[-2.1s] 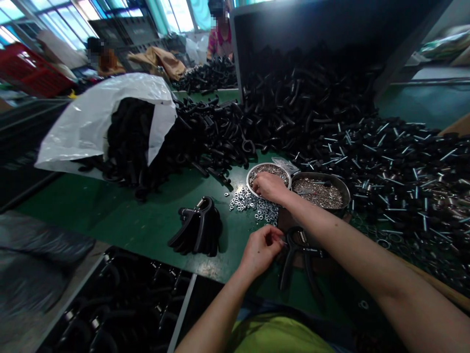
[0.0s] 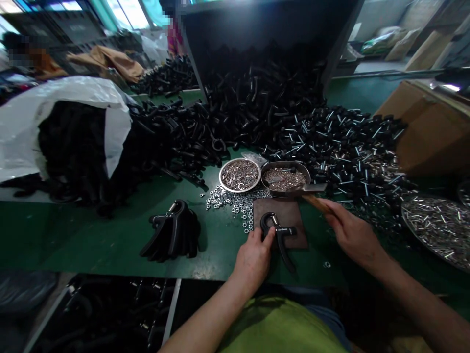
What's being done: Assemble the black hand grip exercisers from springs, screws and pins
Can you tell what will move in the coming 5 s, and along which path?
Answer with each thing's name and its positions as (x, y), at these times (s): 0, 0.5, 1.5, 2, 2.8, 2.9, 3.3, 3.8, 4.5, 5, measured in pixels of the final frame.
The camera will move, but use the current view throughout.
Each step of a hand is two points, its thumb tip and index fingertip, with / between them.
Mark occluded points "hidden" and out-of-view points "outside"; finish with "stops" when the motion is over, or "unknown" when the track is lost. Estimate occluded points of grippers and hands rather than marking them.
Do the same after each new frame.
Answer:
black hand grip exerciser: (276, 236) (268, 235) (277, 230) (277, 230) (277, 232) (276, 232) (276, 232) (280, 232) (282, 229) (282, 228)
wooden-handled hammer: (339, 216) (366, 236) (361, 229) (361, 229) (361, 229) (361, 229) (361, 229) (359, 229) (340, 231) (348, 225)
left hand: (264, 247)/(274, 229) (273, 240)/(275, 232) (285, 176)/(284, 176) (286, 173)/(285, 172) (287, 169)/(286, 167) (286, 167)/(286, 167) (273, 197)/(272, 199) (282, 228)/(279, 227) (282, 224)/(279, 225) (280, 220)/(275, 222)
right hand: (325, 217)/(315, 205) (335, 226)/(330, 215) (297, 174)/(295, 176) (301, 173)/(296, 172) (285, 209)/(284, 212) (284, 210)/(283, 212) (283, 210)/(282, 210) (329, 221)/(332, 215) (311, 219)/(300, 206) (329, 213)/(318, 203)

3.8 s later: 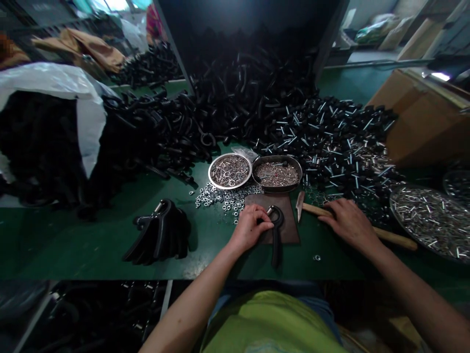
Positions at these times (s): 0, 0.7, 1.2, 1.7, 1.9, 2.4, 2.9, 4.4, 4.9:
black hand grip exerciser: (272, 227) (274, 224) (273, 224) (273, 224) (273, 224) (270, 225) (269, 224) (179, 214) (153, 223)
wooden-handled hammer: (348, 223) (328, 227) (337, 220) (341, 225) (337, 225) (331, 246) (329, 233) (344, 228) (288, 219)
left hand: (273, 224)/(270, 224) (273, 220)/(270, 222) (271, 216)/(266, 218) (274, 221)/(270, 221) (273, 220)/(269, 219) (265, 235)/(259, 230) (263, 236)/(258, 233) (170, 227)/(165, 219) (136, 236)/(137, 230)
right hand: (320, 215)/(323, 208) (301, 215)/(291, 202) (319, 208)/(309, 198) (324, 213)/(313, 204) (321, 214)/(309, 205) (318, 237)/(304, 225) (306, 223)/(294, 207) (315, 220)/(313, 211) (229, 217)/(231, 223)

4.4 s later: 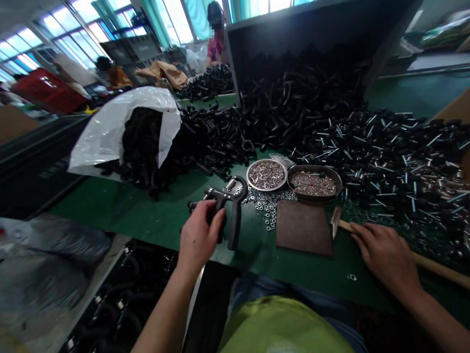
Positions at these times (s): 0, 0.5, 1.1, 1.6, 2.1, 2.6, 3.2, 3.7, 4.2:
black hand grip exerciser: (226, 203) (200, 208) hidden hidden hidden hidden hidden hidden hidden
wooden-handled hammer: (393, 250) (347, 227) stops
stack of black hand grip exercisers: (214, 224) (214, 224) (197, 221) (197, 220) (205, 232) (209, 233) (160, 267) (139, 280) (140, 275)
left hand: (224, 211)/(219, 204) (193, 215)/(192, 211) (175, 208)/(188, 215) (191, 207)/(206, 218) (219, 264)/(224, 243) (221, 258)/(223, 237) (173, 281)/(170, 267) (108, 282)/(131, 272) (145, 256)/(158, 256)
right hand: (355, 236)/(353, 227) (263, 216)/(264, 222) (289, 176)/(289, 168) (195, 206)/(200, 201) (200, 258)/(215, 205) (203, 258)/(219, 204) (171, 283)/(174, 229) (205, 264)/(201, 232) (207, 265)/(201, 234)

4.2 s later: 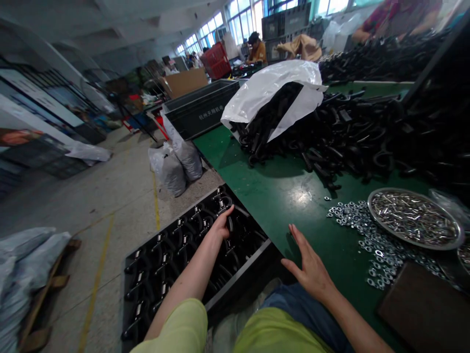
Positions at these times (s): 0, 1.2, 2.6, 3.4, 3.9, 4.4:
black plastic grip handle: hidden hidden outside (433, 196) (367, 201) (331, 215)
left hand: (235, 207)/(242, 212) (248, 188)/(240, 183) outside unknown
right hand: (286, 258)/(294, 227) (323, 288)/(318, 253) unknown

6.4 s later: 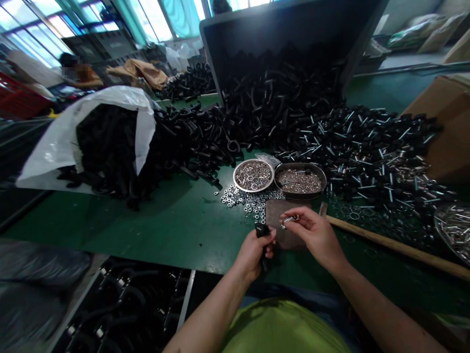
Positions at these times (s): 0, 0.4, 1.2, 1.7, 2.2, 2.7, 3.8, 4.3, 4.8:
black plastic grip handle: (263, 242) (279, 246) (279, 240) (296, 253) (285, 242) (288, 245) (278, 237) (278, 239) hidden
small steel spring: (286, 222) (289, 228) (289, 220) (300, 232) (297, 221) (300, 223) (281, 212) (270, 211) hidden
adjusting screw with black knob: hidden hidden hidden hidden hidden hidden hidden (293, 224) (278, 227)
left hand: (277, 233)/(274, 233) (297, 240)/(291, 235) (290, 232)/(290, 237) (297, 232)/(302, 250) (293, 228)/(294, 240) (294, 228)/(299, 242) (269, 211)/(286, 226) (273, 217)/(276, 222) unknown
right hand: (285, 223)/(284, 217) (288, 230)/(281, 224) (346, 241)/(345, 244) (301, 235)/(297, 234) (435, 289)/(450, 288) (366, 251)/(399, 243) (322, 159)/(322, 155) (303, 229)/(294, 224) (283, 229)/(278, 223)

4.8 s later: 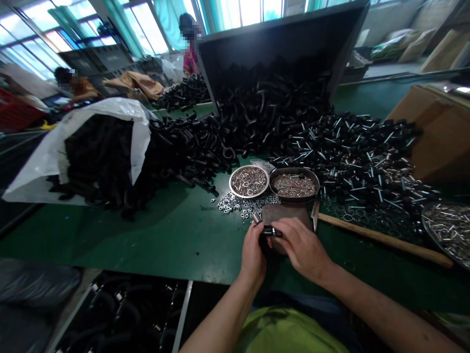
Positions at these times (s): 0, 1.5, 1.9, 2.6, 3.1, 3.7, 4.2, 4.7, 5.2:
wooden-handled hammer: (379, 237) (379, 237) (379, 237) (379, 237) (379, 237) (379, 237) (379, 237) (368, 229) (356, 222)
black plastic grip handle: hidden (278, 240) (278, 239) (278, 239) (280, 241) (266, 239) (271, 241) (280, 239) (278, 237)
small steel spring: hidden (285, 227) (286, 227) (287, 226) (287, 226) (275, 212) (276, 213) (289, 227) (289, 227)
adjusting screw with black knob: (273, 231) (280, 237) (280, 237) (282, 237) (282, 238) (269, 221) (275, 224) (283, 237) (282, 236)
right hand: (278, 233)/(273, 227) (234, 186)/(233, 187) (249, 184)/(248, 185) (280, 229)/(276, 229) (291, 182)/(290, 183) (288, 207)/(287, 209) (284, 224)/(284, 227) (313, 225)/(315, 223) (344, 223)/(335, 213)

